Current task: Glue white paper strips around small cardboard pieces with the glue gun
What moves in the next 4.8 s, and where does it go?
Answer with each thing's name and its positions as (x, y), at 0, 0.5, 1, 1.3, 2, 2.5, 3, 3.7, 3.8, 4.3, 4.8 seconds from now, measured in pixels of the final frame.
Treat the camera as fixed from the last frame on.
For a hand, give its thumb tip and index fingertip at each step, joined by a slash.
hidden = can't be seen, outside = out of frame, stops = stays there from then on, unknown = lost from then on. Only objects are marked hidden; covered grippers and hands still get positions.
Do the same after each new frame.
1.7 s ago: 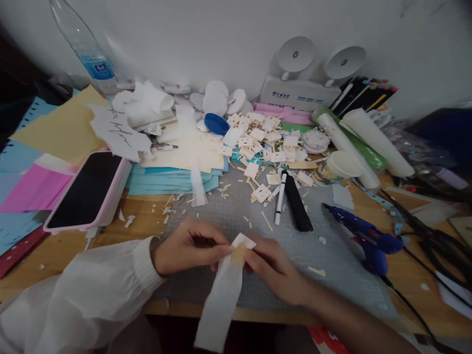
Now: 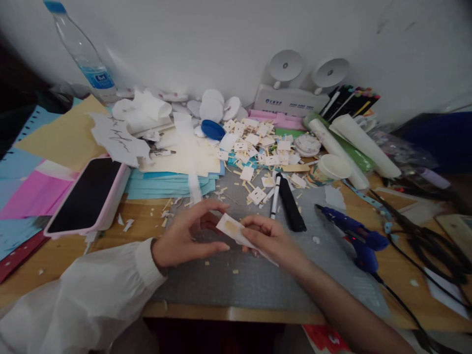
white paper strip with small cardboard piece: (243, 237) (247, 230) (239, 223) (240, 224) (238, 225) (236, 228) (236, 228) (235, 224) (234, 226) (236, 229) (241, 223)
blue hot glue gun: (356, 235) (356, 235) (353, 233) (390, 235) (280, 209) (271, 215) (268, 219) (268, 222) (267, 221) (267, 218) (300, 204)
left hand: (226, 249)/(230, 207) (224, 241)/(227, 226) (220, 237)/(226, 231) (219, 237)/(228, 232) (220, 235)/(224, 230) stops
right hand: (240, 230)/(237, 232) (314, 251)/(304, 250) (350, 255)/(359, 248) (375, 248)/(385, 239) (273, 212)/(283, 213) (270, 215)/(276, 213) (272, 218)/(275, 217) (271, 219)/(272, 218) (272, 218)/(272, 216) (272, 216)/(272, 215) (288, 208)/(297, 205)

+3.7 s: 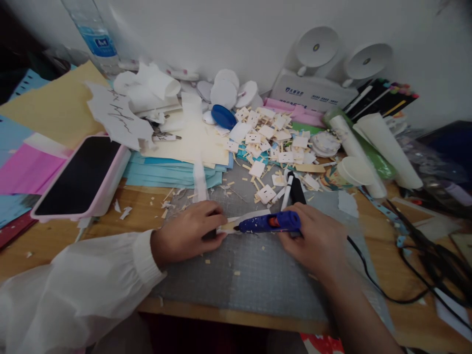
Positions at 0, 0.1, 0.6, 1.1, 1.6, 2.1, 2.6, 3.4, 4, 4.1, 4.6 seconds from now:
white paper strip with small cardboard piece: (240, 222) (239, 224) (241, 227) (248, 223) (264, 234) (273, 266) (260, 245) (251, 232) (249, 234) (248, 234) (256, 242)
blue hot glue gun: (274, 222) (274, 221) (274, 218) (313, 207) (371, 245) (386, 250) stops
left hand: (224, 233)/(227, 228) (223, 233)/(227, 228) (224, 232)/(227, 228) (224, 232)/(228, 227) (226, 242)/(237, 233) (225, 257)/(243, 253) (224, 248)/(240, 239) (228, 245)/(238, 236) (225, 256)/(248, 248) (226, 255)/(247, 239) (228, 245)/(234, 232)
right hand: (281, 221)/(282, 220) (282, 220)/(282, 218) (282, 218)/(282, 217) (302, 211)/(312, 209) (365, 254)/(375, 245) (428, 270)/(390, 256) (261, 232)/(264, 235) (251, 229)/(253, 231) (244, 232)/(243, 229) (243, 232)/(241, 229) (283, 215)/(259, 221)

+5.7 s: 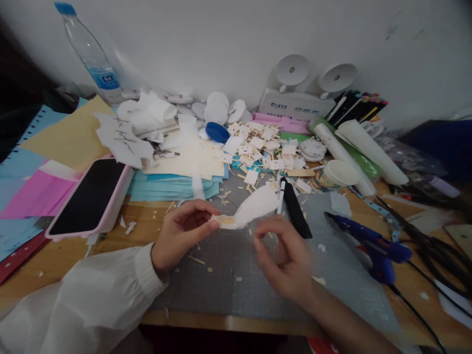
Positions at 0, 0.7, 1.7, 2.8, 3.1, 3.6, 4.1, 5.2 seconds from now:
white paper strip with small cardboard piece: (249, 209) (258, 224) (241, 215) (240, 217) (235, 222) (249, 236) (250, 250) (235, 233)
left hand: (220, 223)/(219, 214) (227, 245)/(226, 228) (229, 240)/(228, 224) (229, 239)/(231, 229) (232, 241)/(229, 232) (230, 243)/(233, 232) (227, 245)/(236, 241) (229, 237)/(227, 240)
right hand: (259, 241)/(257, 236) (250, 231)/(244, 235) (252, 238)/(245, 229) (244, 239)/(242, 224) (244, 240)/(241, 228) (248, 242)/(245, 234) (257, 229)/(243, 231) (232, 243)/(236, 237)

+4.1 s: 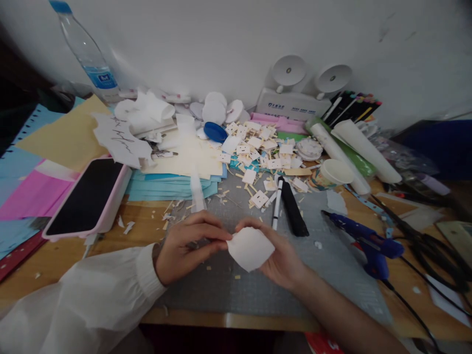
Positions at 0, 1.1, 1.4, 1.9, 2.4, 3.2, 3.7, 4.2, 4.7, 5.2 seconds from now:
white paper strip with small cardboard piece: (249, 248) (234, 232) (238, 222) (233, 244) (245, 221) (238, 228) (233, 248) (232, 254) (230, 260) (231, 256)
left hand: (225, 244)/(234, 240) (228, 236)/(226, 239) (225, 235)/(227, 221) (228, 241)/(227, 231) (215, 217)/(211, 213) (212, 228)/(215, 221) (229, 242)/(232, 242) (224, 236)/(225, 246) (231, 252)/(226, 255) (229, 246)/(230, 249)
right hand: (254, 228)/(241, 229) (230, 242)/(235, 236) (236, 232)/(238, 226) (232, 252)/(229, 239) (256, 218)/(251, 219) (242, 224)/(241, 227) (233, 242)/(234, 246) (231, 248)/(233, 252) (233, 251)/(232, 254) (237, 248)/(233, 252)

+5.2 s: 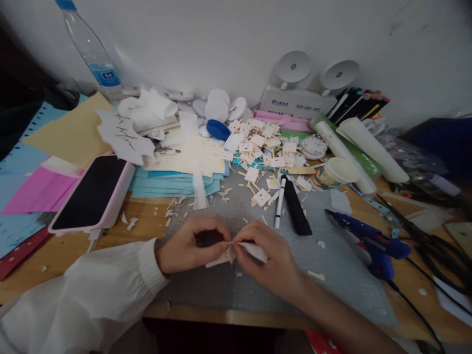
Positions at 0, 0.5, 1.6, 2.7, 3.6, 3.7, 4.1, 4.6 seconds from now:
white paper strip with small cardboard piece: (233, 253) (232, 259) (229, 253) (227, 269) (228, 263) (228, 264) (228, 262) (230, 256)
left hand: (231, 243)/(232, 246) (232, 248)/(231, 249) (233, 245)/(227, 244) (229, 257)/(229, 262) (238, 258)/(228, 254) (237, 260)/(228, 257) (234, 250)/(228, 251) (234, 258)/(230, 246)
right hand: (239, 245)/(235, 249) (238, 250)/(235, 256) (237, 245)/(236, 248) (237, 261)/(246, 276) (236, 255)/(240, 270) (234, 256)/(240, 271) (238, 256)/(238, 269) (234, 256)/(238, 267)

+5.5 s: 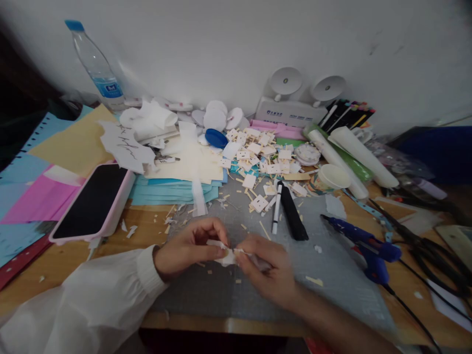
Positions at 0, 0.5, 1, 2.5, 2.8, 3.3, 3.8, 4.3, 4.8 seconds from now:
white paper strip with small cardboard piece: (229, 256) (233, 247) (232, 252) (239, 254) (238, 254) (238, 255) (237, 255) (237, 254) (231, 253)
left hand: (231, 253)/(224, 247) (227, 242)/(227, 240) (225, 238)/(231, 244) (219, 221)/(207, 241) (222, 230)/(219, 240) (224, 230)/(217, 244) (223, 229)/(216, 242) (222, 226)/(217, 237) (228, 243)/(233, 244)
right hand: (237, 254)/(237, 265) (231, 254)/(237, 254) (233, 261)/(237, 258) (232, 264)/(236, 261) (231, 263)/(236, 262) (231, 263)/(235, 260) (231, 263)/(234, 260) (231, 263)/(236, 260) (235, 258)/(235, 256)

